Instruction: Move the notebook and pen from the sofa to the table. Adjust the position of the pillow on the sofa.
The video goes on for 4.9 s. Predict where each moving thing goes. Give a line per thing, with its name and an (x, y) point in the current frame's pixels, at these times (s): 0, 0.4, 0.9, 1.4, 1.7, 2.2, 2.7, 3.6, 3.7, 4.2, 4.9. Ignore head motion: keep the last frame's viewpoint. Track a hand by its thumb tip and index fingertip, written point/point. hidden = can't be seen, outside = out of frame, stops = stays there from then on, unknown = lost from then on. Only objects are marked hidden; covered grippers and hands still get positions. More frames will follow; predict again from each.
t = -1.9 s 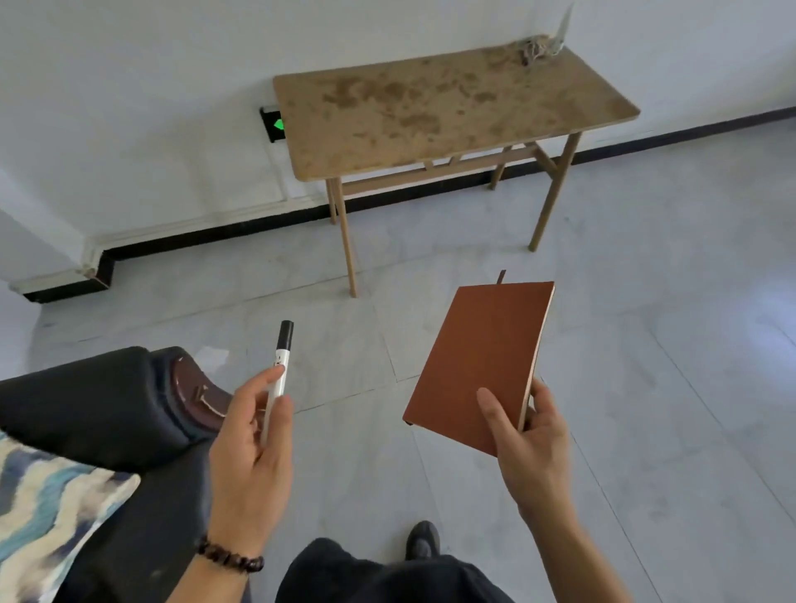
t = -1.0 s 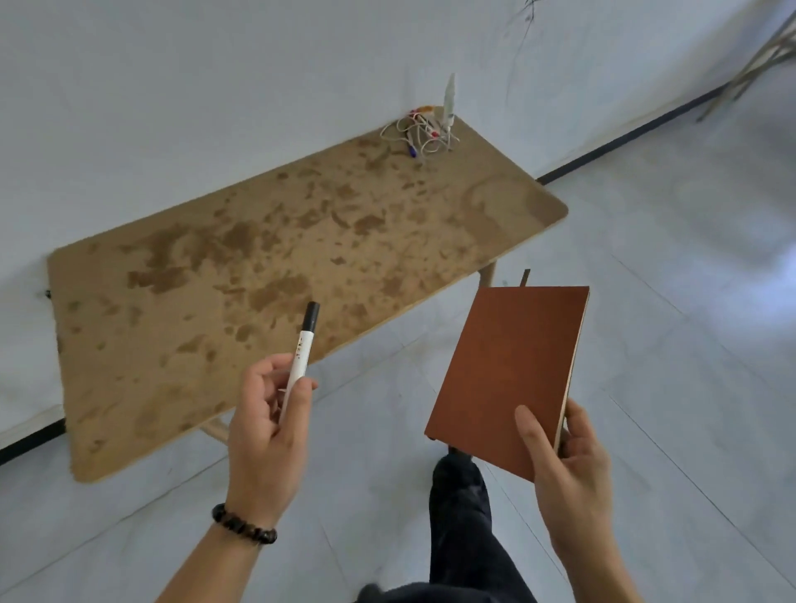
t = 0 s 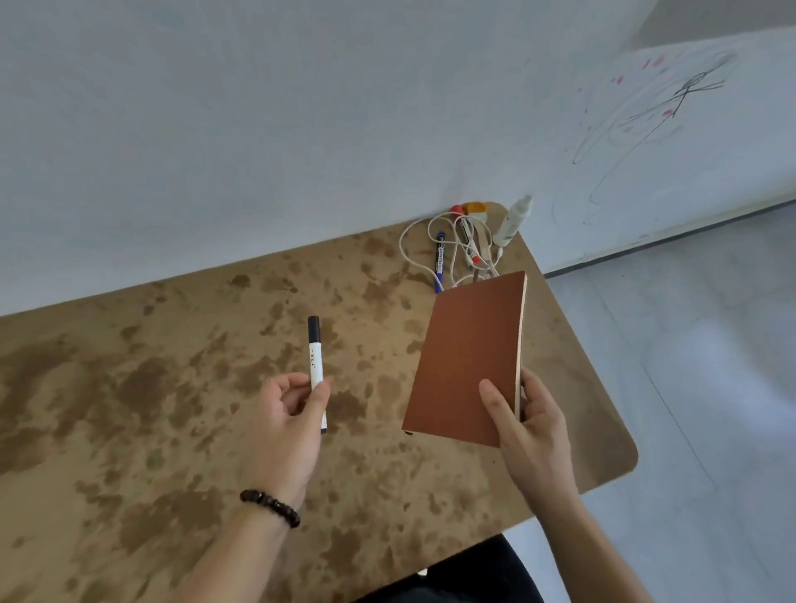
brown notebook: (469, 361) (446, 240) (446, 254) (446, 254) (452, 254) (452, 254) hidden hidden hidden hidden hidden
white marker pen with black cap: (317, 373) (351, 294) (406, 240) (411, 261) (411, 261) (411, 261) hidden hidden hidden hidden hidden
left hand: (327, 377)/(312, 378) (358, 301)/(349, 297) (405, 244)/(397, 242) (403, 263)/(397, 259) (390, 312)/(381, 304) outside unknown
right hand: (488, 384)/(490, 365) (466, 248)/(464, 235) (459, 268)/(476, 247) (458, 270)/(473, 250) (480, 288)/(475, 277) (505, 473)/(486, 419) outside unknown

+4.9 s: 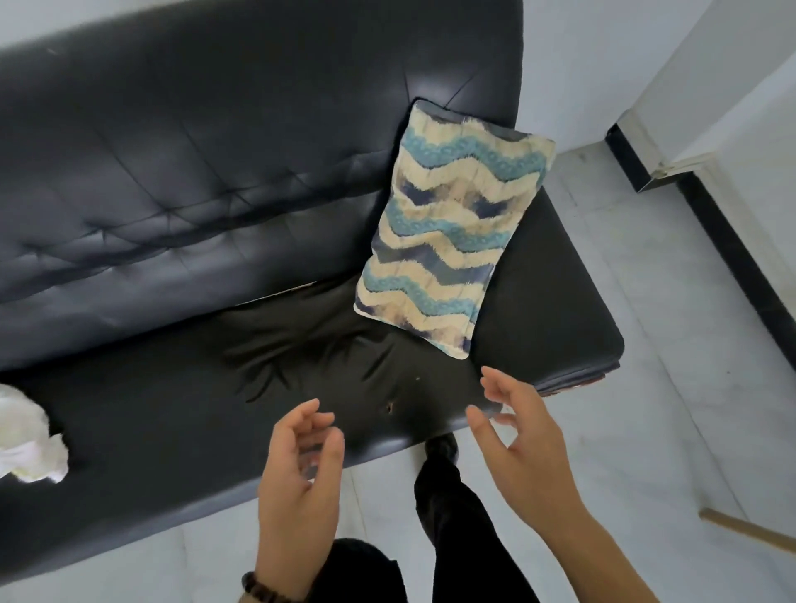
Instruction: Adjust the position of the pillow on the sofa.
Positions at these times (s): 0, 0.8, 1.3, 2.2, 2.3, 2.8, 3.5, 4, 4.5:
blue and cream zigzag pillow: (448, 228) (428, 248) (337, 341) (283, 287) (270, 279) (270, 282) (268, 281) (279, 280) (274, 273)
left hand: (337, 437)/(329, 406) (376, 282)/(370, 279) (300, 309)/(290, 300) (242, 292)/(241, 290) (232, 288)/(231, 282) (231, 308)/(187, 300) (213, 307)/(208, 310) (216, 299)/(236, 313) (248, 288)/(216, 285)
right hand: (467, 409)/(480, 375) (443, 267)/(447, 264) (357, 337)/(360, 335) (340, 294)/(347, 292) (331, 295)/(337, 290) (318, 279)/(321, 244) (330, 277)/(329, 268) (320, 275)/(357, 270) (299, 280)/(317, 250)

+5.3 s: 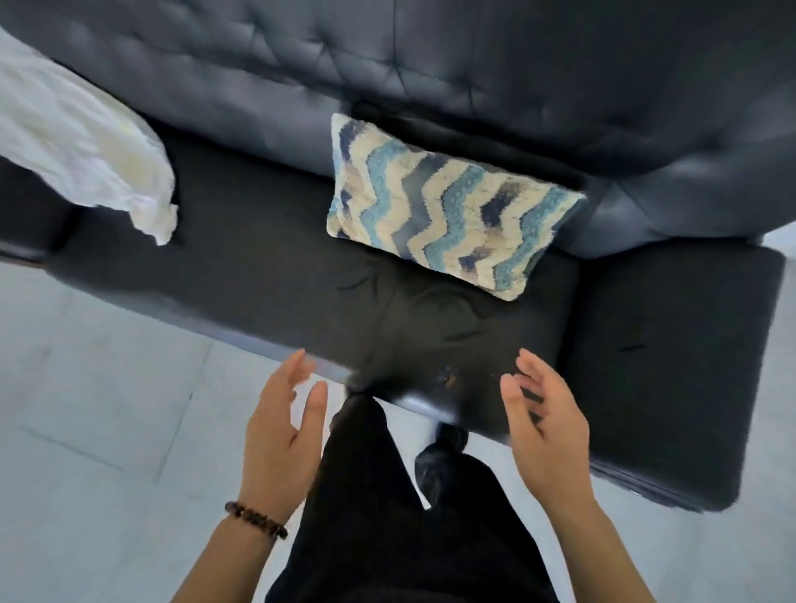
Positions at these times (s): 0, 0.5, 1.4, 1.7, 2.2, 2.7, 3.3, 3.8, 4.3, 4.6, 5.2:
left hand: (320, 388)/(310, 353) outside outside outside outside outside outside outside outside outside outside
right hand: (507, 382)/(516, 352) (246, 542)/(260, 456) outside outside outside outside outside outside outside outside outside

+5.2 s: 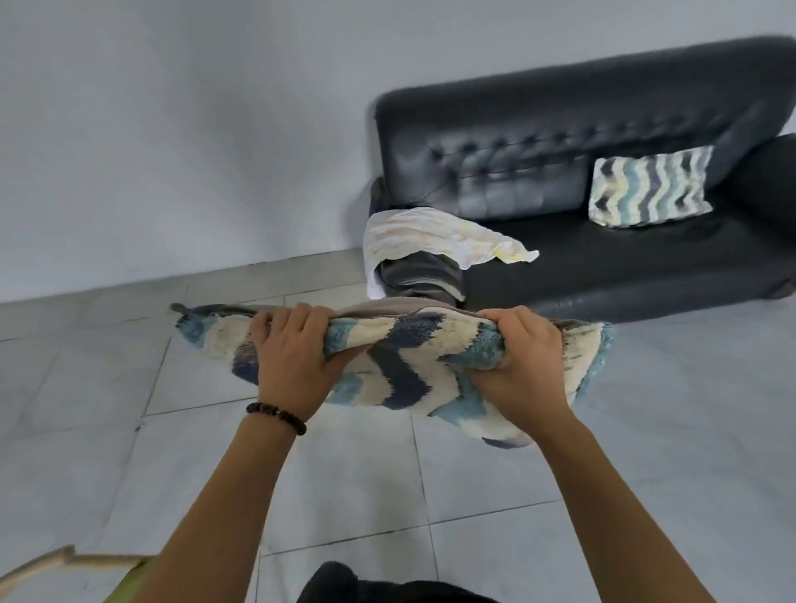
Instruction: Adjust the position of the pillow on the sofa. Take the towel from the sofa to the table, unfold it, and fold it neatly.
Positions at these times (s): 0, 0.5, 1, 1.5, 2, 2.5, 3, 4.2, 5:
blue and cream zigzag pillow: (398, 361) (500, 249) (577, 190) (581, 190) (548, 208) (532, 197) (528, 202) stops
white towel with pastel pattern: (435, 239) (435, 239) (435, 239) (435, 239) (435, 239) (435, 239) (435, 239) (437, 241) (442, 255)
left hand: (362, 340)/(329, 326) (504, 196)/(481, 197) (569, 158)/(571, 135) (566, 170)/(570, 161) (526, 184)/(525, 178) (518, 199)/(496, 187) (501, 228)/(484, 217) (468, 241)/(464, 247) (454, 261)/(441, 241)
right hand: (457, 359)/(476, 320) (555, 227)/(573, 209) (639, 175)/(644, 160) (626, 172)/(625, 164) (574, 179)/(577, 174) (553, 199)/(563, 179) (532, 223)/(544, 213) (466, 259)/(457, 243) (500, 260)/(494, 238)

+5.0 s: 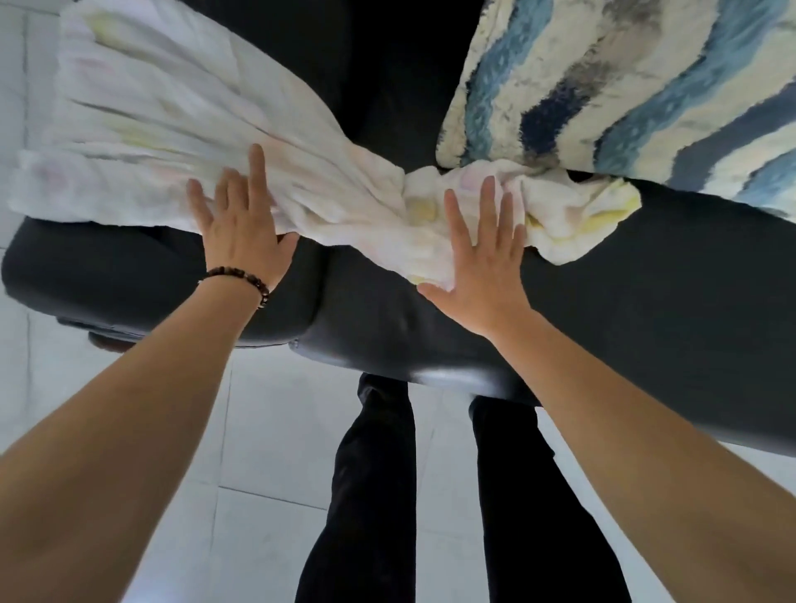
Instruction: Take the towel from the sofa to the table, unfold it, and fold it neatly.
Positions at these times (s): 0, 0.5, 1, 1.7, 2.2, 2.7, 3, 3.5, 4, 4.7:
white towel with pastel pattern: (286, 168) (330, 220) outside hidden hidden hidden hidden hidden outside outside
left hand: (290, 232)/(251, 150) (367, 282)/(348, 275) unknown
right hand: (425, 285)/(455, 196) (582, 344)/(578, 305) unknown

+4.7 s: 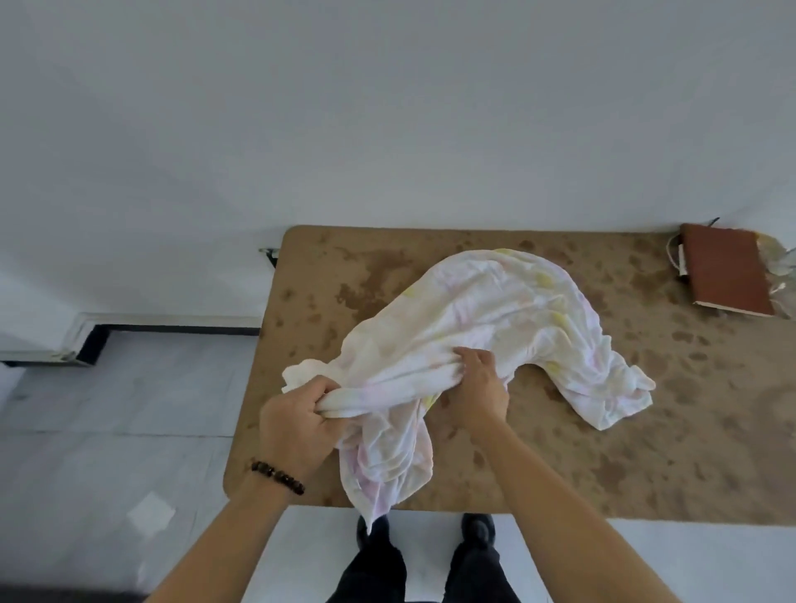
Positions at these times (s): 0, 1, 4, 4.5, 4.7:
white towel with pastel pattern: (454, 342) (505, 305) (425, 364) (424, 356) (425, 372)
left hand: (346, 404)/(340, 400) (308, 214)/(308, 215) (222, 467)/(204, 479) (292, 493)/(296, 494) (283, 517)/(283, 516)
right hand: (461, 386)/(459, 349) outside/(781, 185) (558, 472)/(565, 467) (484, 509)/(483, 515) (507, 545)/(501, 548)

